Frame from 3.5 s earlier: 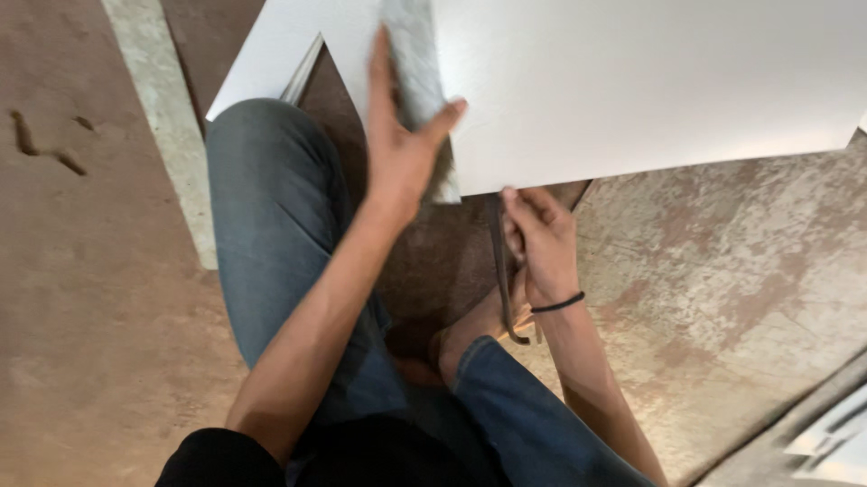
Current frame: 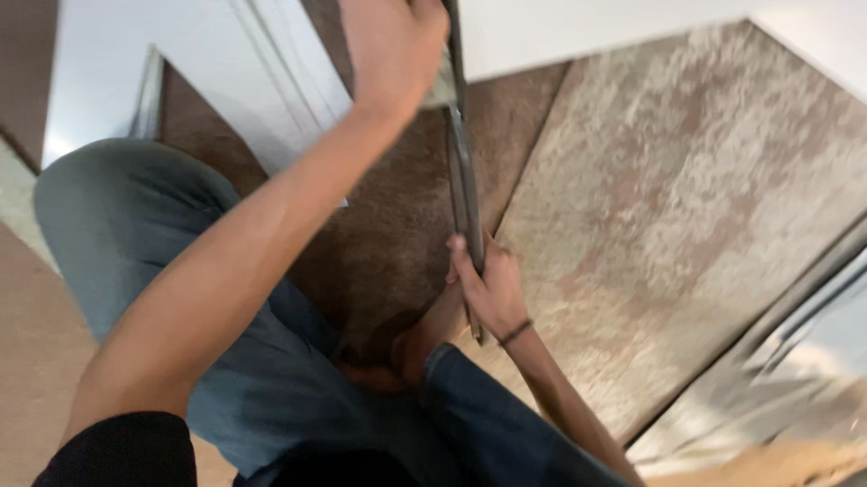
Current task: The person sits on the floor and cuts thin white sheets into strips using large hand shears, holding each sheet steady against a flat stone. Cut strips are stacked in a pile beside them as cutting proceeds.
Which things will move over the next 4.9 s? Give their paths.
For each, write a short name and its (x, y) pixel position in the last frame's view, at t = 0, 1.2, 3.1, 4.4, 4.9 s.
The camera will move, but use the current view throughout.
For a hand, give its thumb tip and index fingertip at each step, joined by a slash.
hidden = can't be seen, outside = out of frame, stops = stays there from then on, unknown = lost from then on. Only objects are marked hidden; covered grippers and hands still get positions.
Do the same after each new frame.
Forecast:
large metal hand shears: (459, 142) (426, 97) (459, 163) (445, 157) (442, 141)
short mottled grey template strip: (439, 74) (235, 67) hidden (416, 76) (418, 65)
rectangular white sheet: (596, 27) outside hidden (508, 51) (519, 49)
left hand: outside (313, 68)/(153, 19) unknown
right hand: (458, 237)/(454, 239) (553, 88)/(517, 101) (467, 302)/(472, 250) (453, 248)/(445, 242) (446, 239)/(451, 251)

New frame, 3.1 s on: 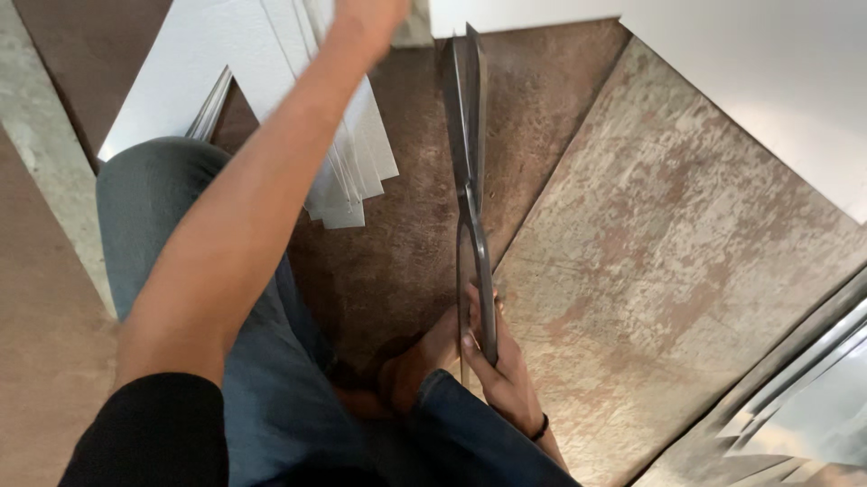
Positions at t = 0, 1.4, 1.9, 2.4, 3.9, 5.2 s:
large metal hand shears: (469, 203) (456, 196) (454, 183) (466, 207) (438, 220) (468, 164)
short mottled grey template strip: hidden (441, 124) (447, 115) (441, 86) (367, 101) (449, 58)
rectangular white sheet: hidden (526, 114) (537, 113) (550, 115) (571, 120) (640, 27)
right hand: (461, 332)/(470, 284) (455, 279)/(446, 274) (447, 271)/(449, 284) (455, 256)/(456, 270) (423, 263)/(485, 230) (469, 291)/(473, 255)

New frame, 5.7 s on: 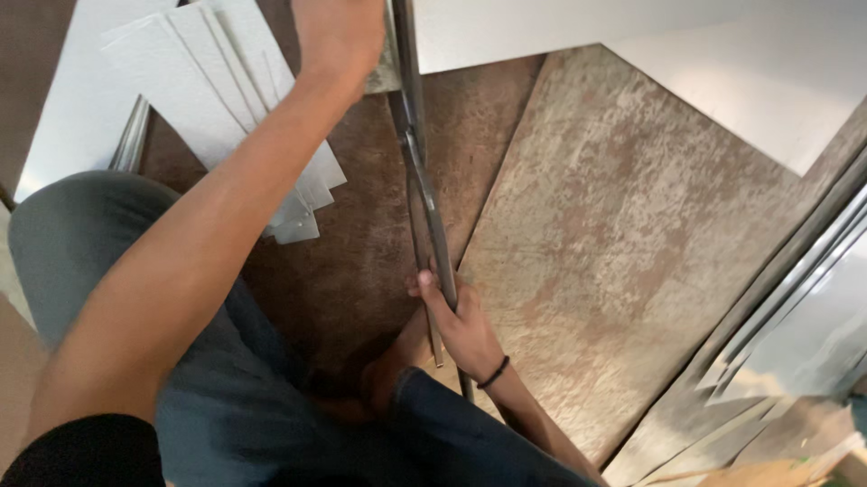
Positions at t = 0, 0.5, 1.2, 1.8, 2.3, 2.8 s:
large metal hand shears: (413, 156) (405, 149) (418, 169) (406, 158) (386, 147) (386, 147)
short mottled grey template strip: (385, 61) (381, 82) (390, 79) (332, 67) (207, 118) (289, 134)
rectangular white sheet: (555, 27) (519, 47) (548, 62) (552, 64) (584, 38) (470, 133)
left hand: outside/(363, 7) outside/(348, 1) (376, 30)/outside (350, 68)/(260, 6) (269, 113)/(106, 51) (335, 143)/(234, 64)
right hand: (425, 274)/(419, 268) (417, 265)/(419, 264) (420, 258)/(413, 269) (407, 254)/(427, 254) (494, 130)/(470, 141) (403, 233)/(401, 242)

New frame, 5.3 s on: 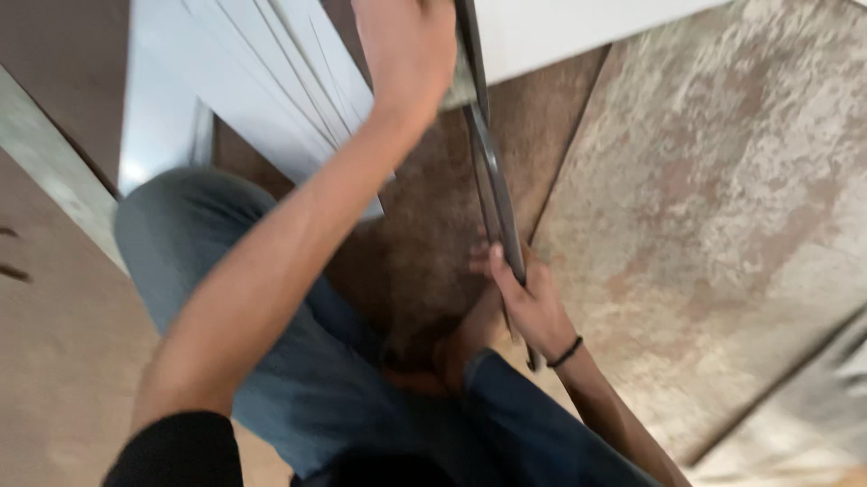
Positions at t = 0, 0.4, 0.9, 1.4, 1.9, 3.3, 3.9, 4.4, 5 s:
large metal hand shears: (484, 142) (474, 126) (479, 150) (443, 108) (443, 108) (486, 136) (477, 117) (464, 116) (477, 117)
short mottled grey template strip: (461, 70) (431, 0) (424, 14) (256, 93) (308, 79) outside outside (427, 5) outside
rectangular white sheet: (589, 27) (584, 3) (603, 14) outside (561, 38) outside outside outside outside
left hand: outside/(420, 5) outside (438, 29)/outside (311, 99)/(155, 43) (361, 96)/(255, 25) outside outside outside outside
right hand: (493, 246)/(479, 252) (487, 238)/(491, 247) (482, 227)/(492, 237) (553, 151)/(541, 140) (474, 168)/(477, 171) (515, 326)/(503, 294) (496, 274)/(494, 260) (490, 253)/(498, 248) (486, 240)/(493, 244)

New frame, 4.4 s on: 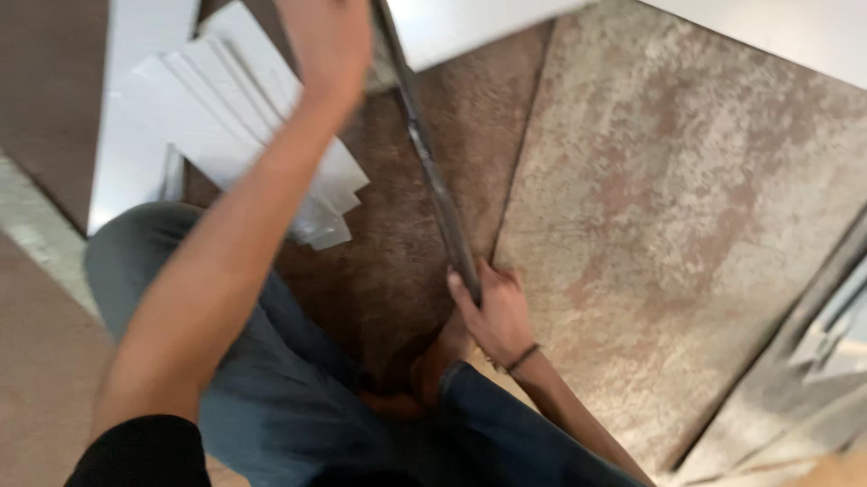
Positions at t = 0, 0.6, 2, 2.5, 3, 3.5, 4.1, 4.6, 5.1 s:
large metal hand shears: (421, 149) (433, 150) (401, 135) (401, 135) (403, 134) (421, 155) (422, 148) (424, 149) (413, 155)
short mottled grey template strip: (378, 57) (377, 39) (229, 116) (335, 132) outside (356, 15) (369, 38) (369, 44) (367, 52)
rectangular white sheet: (488, 20) (529, 33) outside (481, 111) outside outside outside outside (473, 15)
left hand: outside (366, 16)/outside (284, 120)/(135, 64) (362, 124)/(284, 70) outside outside outside outside unknown
right hand: (455, 272)/(462, 267) (450, 260)/(458, 264) (497, 102)/(493, 107) (427, 211)/(425, 217) (439, 268)/(448, 241) (475, 327)/(462, 267) (479, 333)/(458, 269) (464, 291)/(465, 281) (448, 274)/(467, 277)

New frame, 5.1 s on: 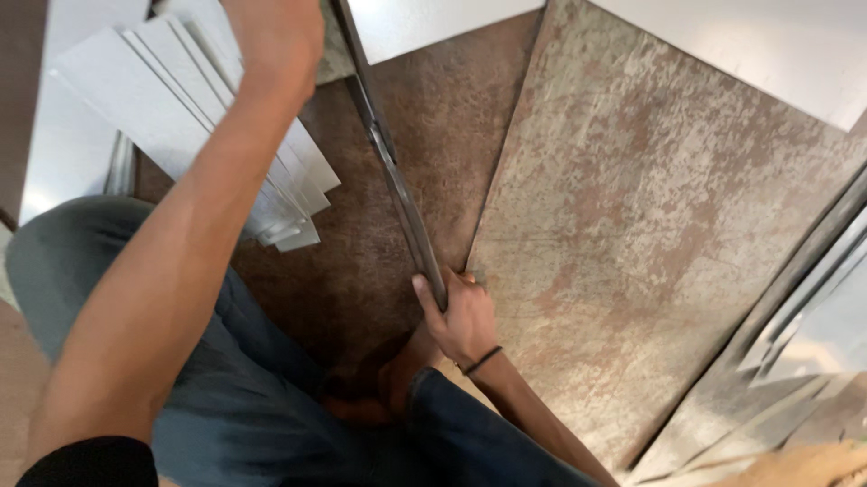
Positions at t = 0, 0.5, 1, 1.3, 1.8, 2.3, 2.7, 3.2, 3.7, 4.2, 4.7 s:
large metal hand shears: (387, 157) (391, 161) (406, 179) (387, 156) (340, 160) (340, 160) (340, 160) (340, 160) (340, 160) (340, 160) (395, 173)
short mottled grey template strip: (343, 48) (339, 58) (331, 55) (305, 57) (162, 108) (118, 99) (156, 100) (287, 137) (273, 119) (240, 30) outside
rectangular white sheet: (454, 20) (447, 44) (445, 34) (441, 35) outside outside outside (402, 39) (440, 58) outside outside
right hand: (418, 280)/(438, 283) (413, 265)/(424, 285) (419, 269)/(430, 284) (413, 275)/(435, 261) (376, 85)/outside (351, 7)/outside (350, 67)/outside (492, 138)/(495, 120) (429, 193)/(439, 144) (420, 263)/(437, 230) (462, 323)/(452, 291)

